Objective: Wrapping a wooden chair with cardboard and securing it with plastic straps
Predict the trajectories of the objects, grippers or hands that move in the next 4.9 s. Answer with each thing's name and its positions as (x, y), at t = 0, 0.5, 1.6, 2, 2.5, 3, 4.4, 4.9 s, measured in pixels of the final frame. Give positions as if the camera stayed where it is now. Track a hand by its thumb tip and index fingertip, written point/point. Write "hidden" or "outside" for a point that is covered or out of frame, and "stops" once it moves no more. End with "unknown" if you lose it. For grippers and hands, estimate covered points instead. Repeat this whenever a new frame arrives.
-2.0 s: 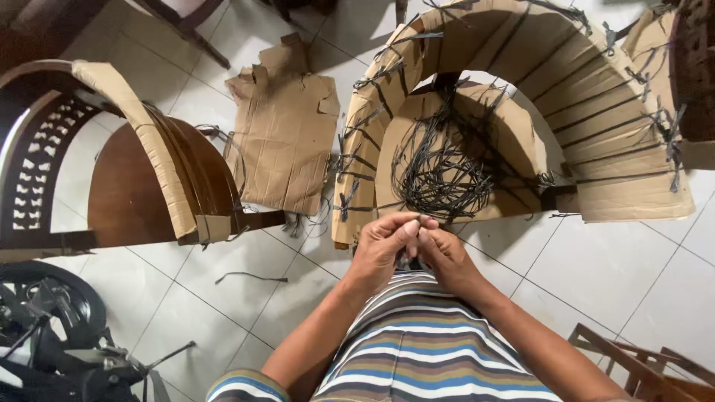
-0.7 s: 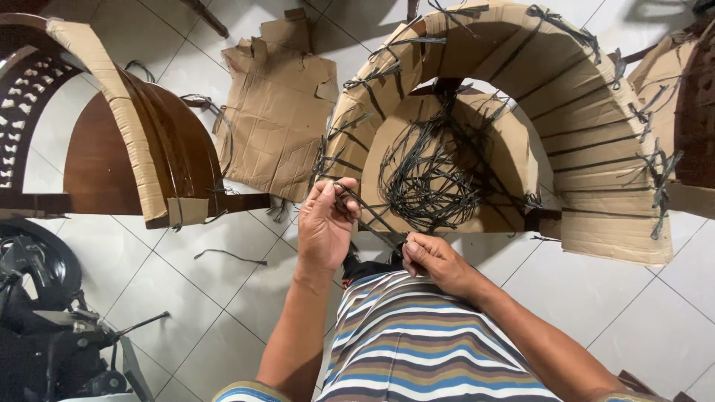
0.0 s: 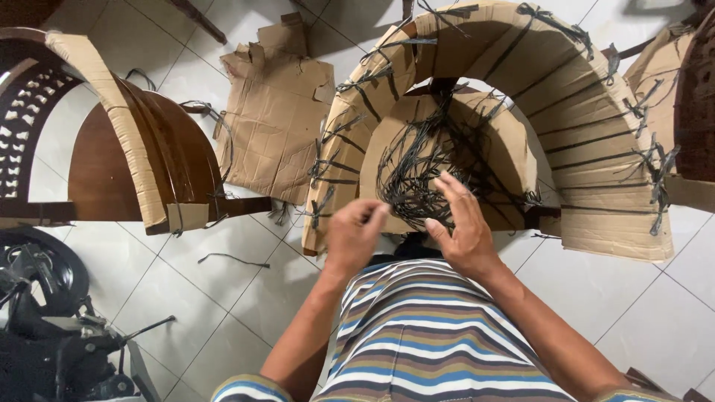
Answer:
black plastic strap: (389, 214) (407, 221) (243, 231) (222, 232) (252, 230) (258, 230) (450, 154) (454, 167)
left hand: (386, 208)/(386, 209) (405, 219)/(404, 222) (229, 221)/(241, 217) (209, 217)/(225, 216) (236, 227)/(244, 232) (243, 231)/(249, 235) (56, 54)/(47, 61) (62, 11)/(69, 17)
right hand: (427, 219)/(434, 182) (410, 215)/(411, 224) (245, 244)/(242, 264) (221, 243)/(229, 223) (267, 219)/(260, 240) (278, 217)/(269, 241) (506, 199)/(489, 202) (483, 193)/(464, 194)

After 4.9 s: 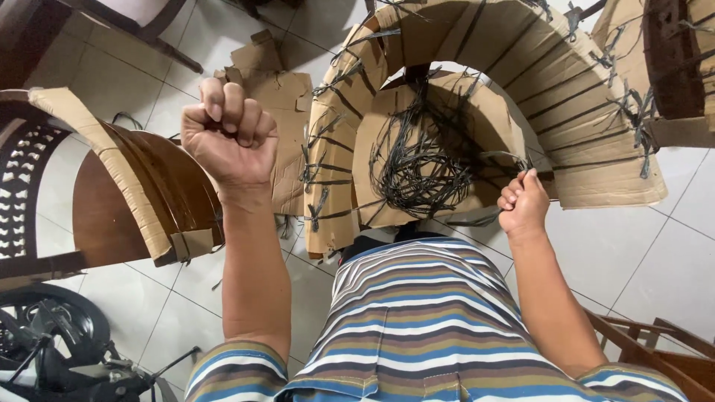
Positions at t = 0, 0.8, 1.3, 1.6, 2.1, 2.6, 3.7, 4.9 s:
black plastic strap: (505, 155) (487, 154) (490, 146) (496, 137) (482, 150) (478, 155) (472, 152) (472, 150)
left hand: (206, 112)/(208, 115) (188, 111)/(200, 123) (145, 115)/(223, 134) (156, 108)/(231, 126) (174, 113)/(245, 129) (189, 116)/(276, 48) (195, 115)/(279, 48) (193, 107)/(271, 39)
right hand: (539, 170)/(524, 175) (517, 165)/(504, 172) (514, 155)/(505, 164) (520, 147)/(511, 156) (505, 157)/(494, 168) (500, 163)/(491, 173) (492, 159)/(485, 170) (494, 158)/(486, 169)

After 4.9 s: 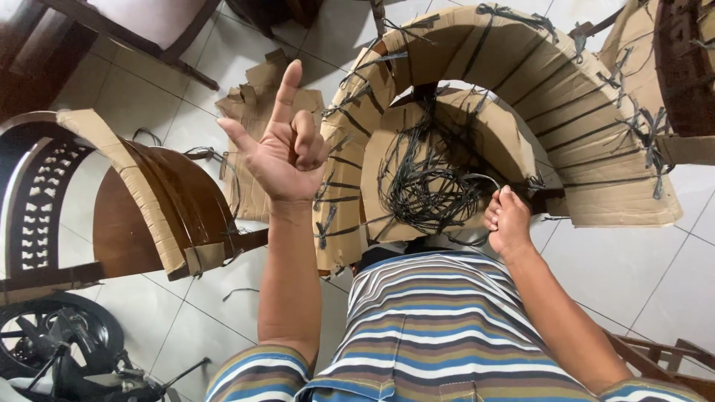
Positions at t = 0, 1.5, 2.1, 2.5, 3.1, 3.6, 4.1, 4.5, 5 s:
black plastic strap: (485, 178) (479, 175) (479, 186) (474, 188) (476, 183) (476, 182) (476, 179) (478, 177) (467, 173)
left hand: (214, 127)/(296, 65) (217, 140)/(276, 72) (219, 147)/(277, 82) (232, 138)/(300, 84) (234, 143)/(301, 83) (232, 149)/(285, 82) (229, 158)/(281, 91) (225, 160)/(280, 92) (214, 159)/(269, 88)
right hand: (507, 187)/(498, 197) (500, 183)/(491, 194) (497, 194)/(489, 203) (492, 198)/(485, 208) (496, 192)/(488, 201) (494, 190)/(485, 200) (494, 186)/(487, 196) (496, 184)/(489, 194) (485, 180)/(477, 191)

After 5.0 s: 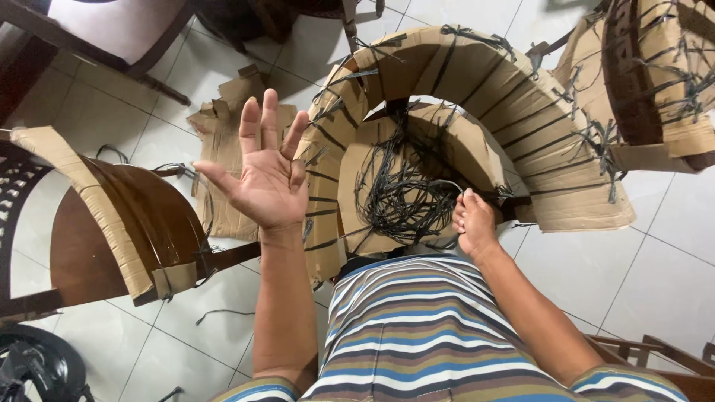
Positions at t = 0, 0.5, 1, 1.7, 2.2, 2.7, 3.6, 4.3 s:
black plastic strap: (451, 183) (446, 184) (432, 210) (390, 258) (324, 281) (155, 316) (2, 211) (77, 256)
left hand: (196, 173)/(253, 102) (175, 182)/(204, 107) (332, 174)/(353, 146) (383, 252)/(387, 261) (305, 269)/(304, 274) (97, 354)/(114, 362) outside outside
right hand: (469, 190)/(461, 200) (465, 189)/(458, 202) (441, 214)/(437, 223) (397, 274)/(403, 282) (343, 291)/(350, 303) (192, 278)/(207, 295) (126, 135)/(127, 158) (237, 301)/(217, 305)

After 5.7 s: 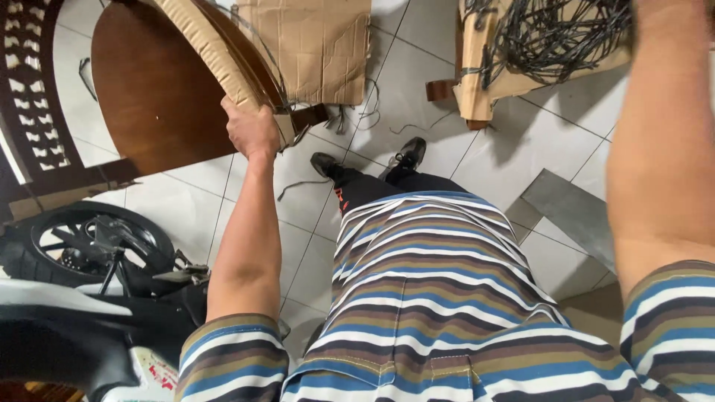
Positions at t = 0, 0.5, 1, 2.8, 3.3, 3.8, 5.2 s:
flat torn cardboard sheet: (313, 39) (313, 39) (313, 39) (313, 39) (296, 15) outside (376, 58)
left hand: (262, 108)/(234, 97) (266, 107)/(237, 95) (274, 96)/(245, 91) unknown

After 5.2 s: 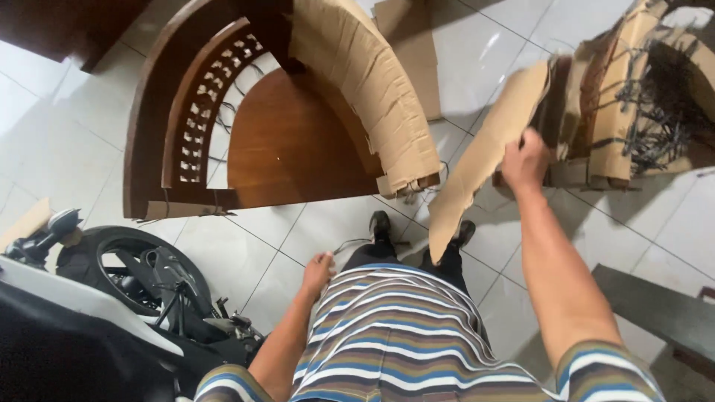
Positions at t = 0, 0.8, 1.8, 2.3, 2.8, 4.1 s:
flat torn cardboard sheet: (489, 151) (491, 146) (491, 146) (491, 146) (491, 146) (485, 124)
curved folded cardboard piece: (374, 89) (369, 113) (390, 152) (476, 255) (514, 259) (517, 231)
left hand: (331, 253)/(329, 255) (314, 246)/(311, 250) (345, 199)/(350, 205) (398, 160)/(375, 154) (407, 127)/(382, 109) (407, 133)/(395, 120)
right hand: (514, 142)/(516, 146) (416, 172)/(434, 144) (453, 247)/(451, 247) (546, 326)/(540, 321) (553, 316)/(547, 317) (487, 194)/(485, 201)

